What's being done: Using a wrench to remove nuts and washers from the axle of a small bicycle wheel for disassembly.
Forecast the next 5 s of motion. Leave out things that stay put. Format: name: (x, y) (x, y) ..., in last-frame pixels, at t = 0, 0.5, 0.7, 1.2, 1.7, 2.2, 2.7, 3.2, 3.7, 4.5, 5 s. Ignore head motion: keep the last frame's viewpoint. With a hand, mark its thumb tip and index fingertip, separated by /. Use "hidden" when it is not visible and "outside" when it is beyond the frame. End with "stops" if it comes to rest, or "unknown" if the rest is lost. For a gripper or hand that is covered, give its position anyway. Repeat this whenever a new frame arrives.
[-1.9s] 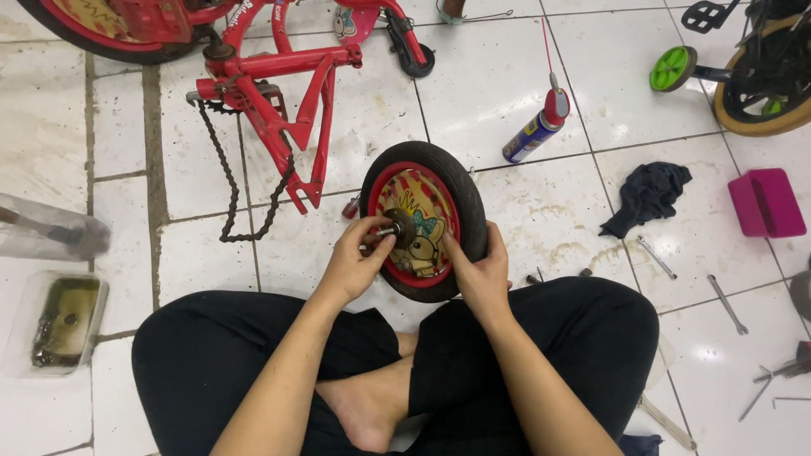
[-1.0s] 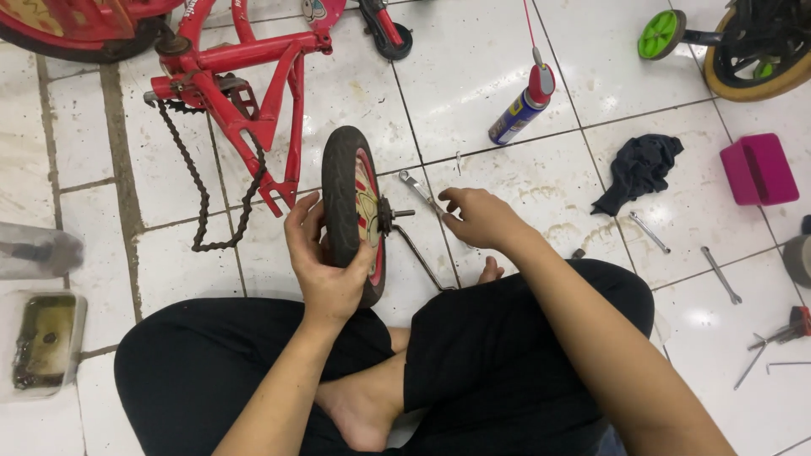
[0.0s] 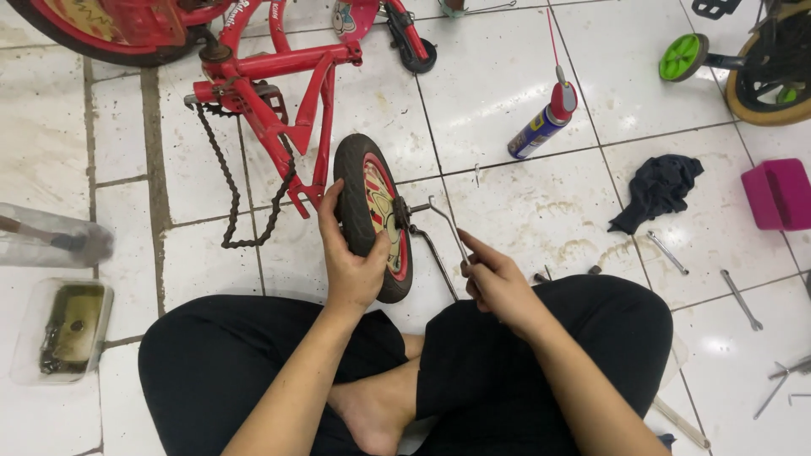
long silver ring spanner: (451, 229) (431, 242) (431, 242) (429, 237) (427, 240) (459, 245) (451, 204) stops
adjustable wrench: (681, 423) (681, 423) (681, 423) (681, 423) (681, 423) (681, 423) (681, 423) (682, 384) (649, 417) (645, 361) (454, 328)
left hand: (387, 233)/(342, 181) (389, 239)/(350, 186) (395, 243)/(359, 191) (393, 237)/(366, 183) (394, 243)/(373, 184) (390, 230)/(348, 166) (390, 236)/(341, 179) (383, 257)/(358, 203) (369, 258)/(350, 199) (370, 246)/(336, 201) (370, 239)/(333, 198)
right hand: (472, 268)/(461, 236) (457, 277)/(444, 247) (455, 273)/(445, 247) (450, 278)/(443, 253) (446, 276)/(440, 243) (454, 267)/(465, 248) (439, 272)/(441, 239) (645, 389)/(687, 374) (614, 411)/(648, 408) (708, 302)/(628, 280) (454, 280)/(443, 266)

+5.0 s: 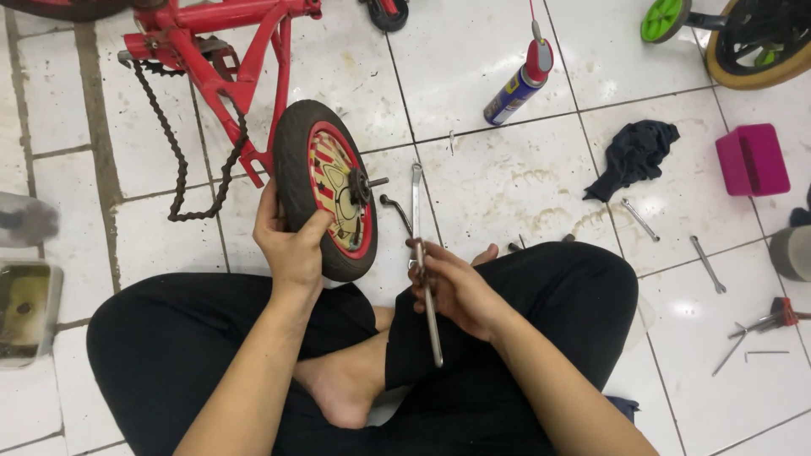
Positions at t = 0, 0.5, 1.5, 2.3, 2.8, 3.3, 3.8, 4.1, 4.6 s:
small bicycle wheel with red rim and cartoon disc: (326, 190) (332, 187) (337, 186) (331, 185) (342, 189) (346, 188) (344, 188) (345, 191) (337, 190)
adjustable wrench: (428, 304) (417, 276) (422, 214) (406, 212) (392, 217) (398, 215) (394, 219) (407, 227) (425, 249)
left hand: (336, 215)/(293, 171) (344, 212)/(300, 168) (346, 214)/(300, 167) (347, 214)/(297, 168) (360, 225)/(314, 177) (364, 232)/(321, 185) (363, 232)/(318, 185) (362, 230)/(319, 185) (355, 226)/(306, 182)
right hand: (427, 256)/(418, 240) (395, 258)/(395, 274) (428, 184)/(411, 226) (418, 219)/(409, 215) (404, 229)/(399, 218) (404, 217)/(397, 216) (401, 228)/(399, 213) (419, 234)/(414, 228) (431, 219)/(419, 220)

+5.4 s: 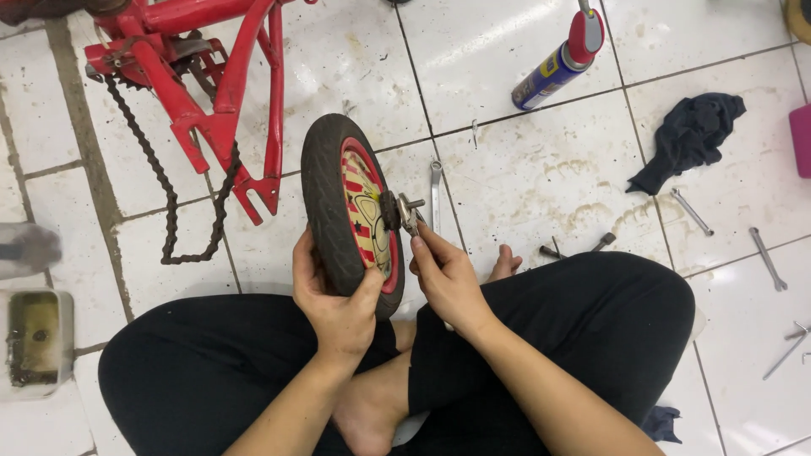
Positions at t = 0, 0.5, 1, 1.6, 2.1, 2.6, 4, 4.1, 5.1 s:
small bicycle wheel with red rim and cartoon disc: (352, 215) (347, 213) (351, 210) (366, 203) (352, 205) stops
adjustable wrench: (413, 228) (406, 238) (409, 234) (423, 241) (409, 233) stops
left hand: (383, 268)/(327, 221) (372, 259)/(312, 217) (378, 264)/(321, 225) (393, 272)/(348, 231) (379, 269)/(328, 233) (383, 269)/(329, 233) (384, 269)/(328, 233) (382, 271)/(326, 235) (386, 273)/(334, 236)
right hand: (417, 244)/(413, 228) (411, 256)/(412, 238) (411, 252)/(414, 226) (427, 236)/(423, 214) (410, 243)/(407, 220) (416, 243)/(415, 223) (413, 249)/(413, 231) stops

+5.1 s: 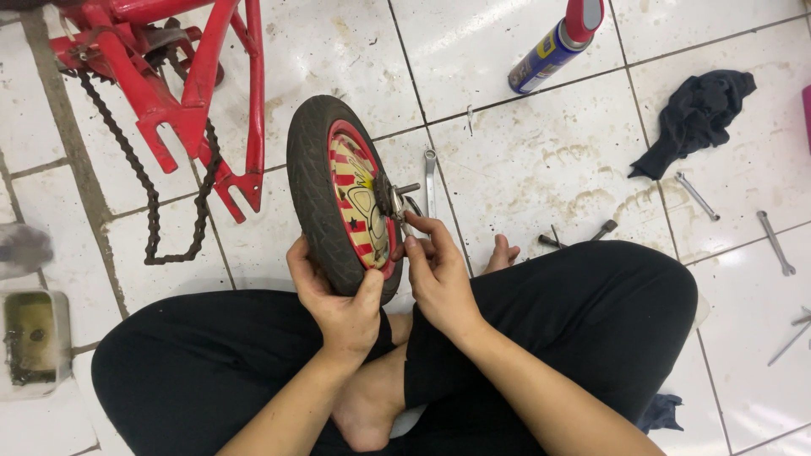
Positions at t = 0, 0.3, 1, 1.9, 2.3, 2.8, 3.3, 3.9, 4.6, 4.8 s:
small bicycle wheel with red rim and cartoon disc: (345, 201) (344, 203) (346, 206) (342, 204) (343, 202) (335, 201) (331, 197) (319, 206) (324, 209) (319, 214)
adjustable wrench: (403, 224) (405, 228) (404, 230) (415, 256) (416, 245) (409, 242) (408, 240) (406, 225) (404, 205) (402, 202)
left hand: (382, 268)/(325, 232) (381, 269)/(322, 235) (385, 269)/(327, 231) (380, 266)/(320, 231) (381, 261)/(320, 227) (370, 256)/(312, 219) (366, 250)/(310, 210) (344, 251)/(291, 211) (336, 273)/(287, 218) (323, 276)/(273, 222)
right hand: (415, 238)/(406, 220) (414, 240)/(410, 225) (413, 241)/(410, 222) (420, 230)/(408, 220) (414, 211)/(397, 218) (407, 194)/(397, 225) (405, 195)/(392, 222) (393, 188)/(385, 211) (404, 228)/(400, 227) (404, 227)/(407, 223)

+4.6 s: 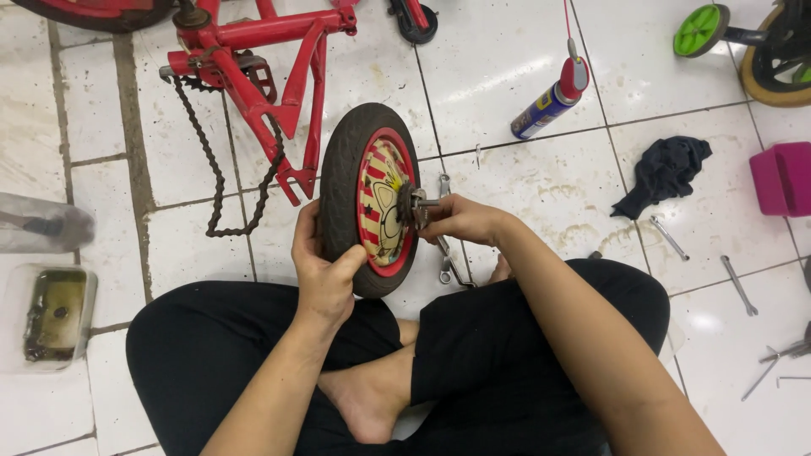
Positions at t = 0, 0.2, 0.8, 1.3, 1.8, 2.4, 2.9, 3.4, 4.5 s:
small bicycle wheel with red rim and cartoon disc: (370, 200) (365, 204) (363, 206) (366, 212) (363, 202) (372, 200) (368, 187) (368, 209) (399, 214)
adjustable wrench: (422, 218) (422, 214) (445, 220) (432, 245) (459, 265) (445, 260) (439, 240) (442, 218) (461, 219)
left hand: (372, 254)/(340, 203) (361, 257)/(328, 205) (359, 279)/(313, 222) (364, 272)/(325, 222) (364, 268)/(316, 220) (372, 268)/(330, 222) (360, 273)/(318, 223) (327, 276)/(306, 219) (399, 274)/(387, 226)
right hand: (421, 237)/(417, 236) (422, 234)/(424, 233) (451, 224)/(460, 221) (433, 244)/(432, 232) (460, 228)/(440, 248) (442, 222)/(424, 243) (446, 215)/(428, 226) (454, 219)/(453, 224) (451, 231)/(474, 224)

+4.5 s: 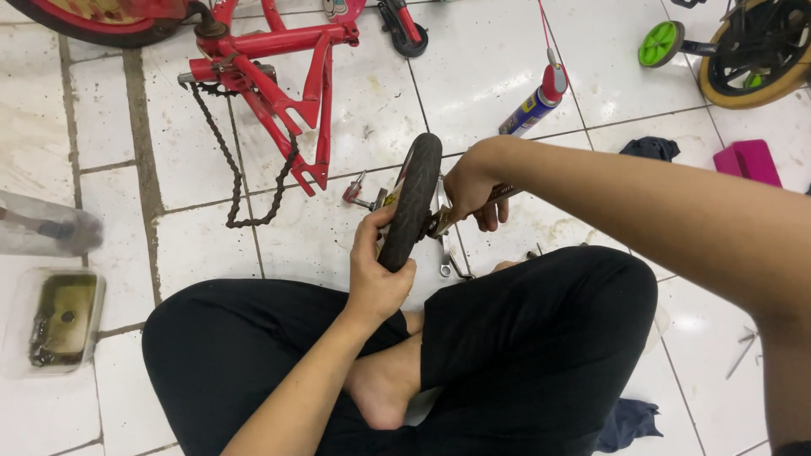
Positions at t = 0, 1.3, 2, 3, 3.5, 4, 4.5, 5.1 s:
small bicycle wheel with red rim and cartoon disc: (409, 203) (362, 178) (385, 189) (394, 187) (388, 192) (382, 202) (378, 216) (380, 231)
adjustable wrench: (463, 210) (429, 236) (422, 230) (420, 222) (422, 229) (416, 242) (416, 241) (407, 211)
left hand: (410, 259)/(398, 213) (392, 235)/(343, 186) (405, 229)/(352, 173) (382, 194)/(333, 173) (381, 226)/(343, 219) (347, 201)/(316, 202) (342, 209)/(326, 210) (358, 215)/(325, 205)
right hand: (455, 220)/(474, 216) (434, 237)/(428, 224) (428, 242)/(426, 224) (414, 218)/(420, 206) (422, 228)/(424, 213) (415, 252)/(407, 243) (423, 245)/(412, 240) (421, 205)/(416, 178)

